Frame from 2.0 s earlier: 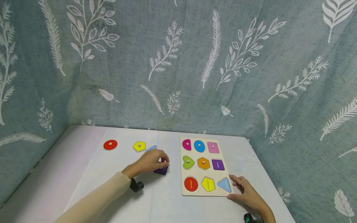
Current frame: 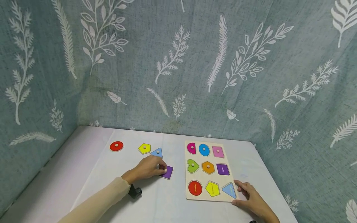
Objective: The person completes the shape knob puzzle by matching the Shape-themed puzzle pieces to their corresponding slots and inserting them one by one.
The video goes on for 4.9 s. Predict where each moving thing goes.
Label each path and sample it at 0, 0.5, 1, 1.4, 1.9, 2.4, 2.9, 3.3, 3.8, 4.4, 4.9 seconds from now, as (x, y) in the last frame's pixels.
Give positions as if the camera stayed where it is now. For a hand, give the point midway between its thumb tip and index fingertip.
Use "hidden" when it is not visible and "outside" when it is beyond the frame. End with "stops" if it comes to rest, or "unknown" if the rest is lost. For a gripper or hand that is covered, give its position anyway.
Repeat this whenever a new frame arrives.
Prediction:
purple square knob puzzle piece: (166, 172) (167, 171) (169, 169) (173, 169) (178, 168) (188, 169) (198, 168) (203, 170) (211, 170) (221, 170) (224, 171)
left hand: (162, 170) (162, 171) (164, 169) (167, 168) (172, 167) (183, 170) (192, 169) (197, 170) (205, 170) (213, 170) (216, 170)

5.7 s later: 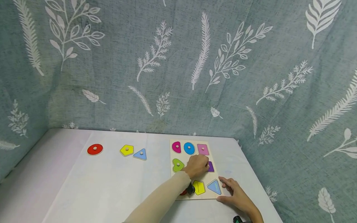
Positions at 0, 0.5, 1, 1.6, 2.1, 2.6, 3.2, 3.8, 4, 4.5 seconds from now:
left hand: (202, 165) (202, 163) (193, 162) (167, 159) (141, 155) (112, 151) (93, 148) stops

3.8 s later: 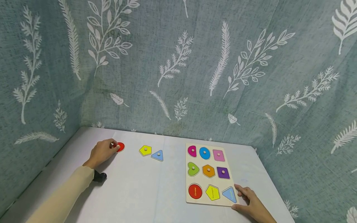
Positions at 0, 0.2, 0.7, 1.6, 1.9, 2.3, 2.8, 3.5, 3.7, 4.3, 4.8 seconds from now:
red circle knob puzzle piece: (119, 147) (119, 147) (119, 147) (122, 149) (125, 151) (132, 154) (137, 156) (150, 161) (153, 163) (161, 168) (168, 169)
left hand: (114, 146) (114, 147) (114, 147) (116, 149) (119, 151) (126, 154) (131, 156) (143, 161) (147, 164) (155, 168) (162, 169)

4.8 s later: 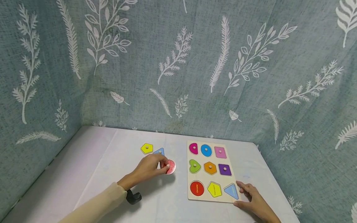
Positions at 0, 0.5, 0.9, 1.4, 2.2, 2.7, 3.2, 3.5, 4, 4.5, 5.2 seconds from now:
red circle knob puzzle piece: (169, 167) (175, 169) (181, 173) (185, 176) (193, 183) (197, 188) stops
left hand: (163, 167) (170, 169) (174, 173) (179, 176) (187, 182) (193, 186) (193, 186) (193, 186) (189, 184) (173, 172) (156, 154)

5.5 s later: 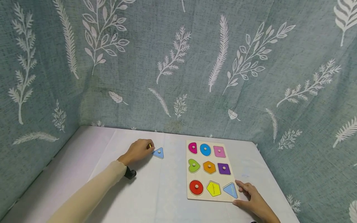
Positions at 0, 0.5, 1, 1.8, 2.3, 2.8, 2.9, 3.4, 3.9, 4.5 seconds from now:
yellow pentagon knob puzzle piece: (149, 147) (147, 148) (146, 148) (147, 148) (146, 147) (147, 150) (148, 150) (150, 155) (154, 160) (158, 163)
left hand: (150, 148) (144, 146) (142, 147) (142, 148) (141, 147) (142, 149) (142, 150) (144, 154) (147, 159) (152, 162)

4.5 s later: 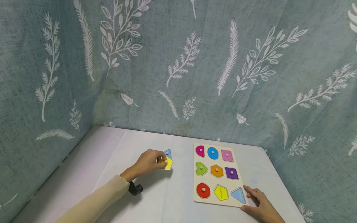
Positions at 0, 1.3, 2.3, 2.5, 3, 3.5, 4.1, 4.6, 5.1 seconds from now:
yellow pentagon knob puzzle piece: (167, 164) (187, 170) (202, 182) (205, 183) (214, 187) (219, 190) (222, 192) stops
left hand: (161, 162) (180, 169) (195, 180) (198, 182) (207, 184) (213, 187) (216, 188) stops

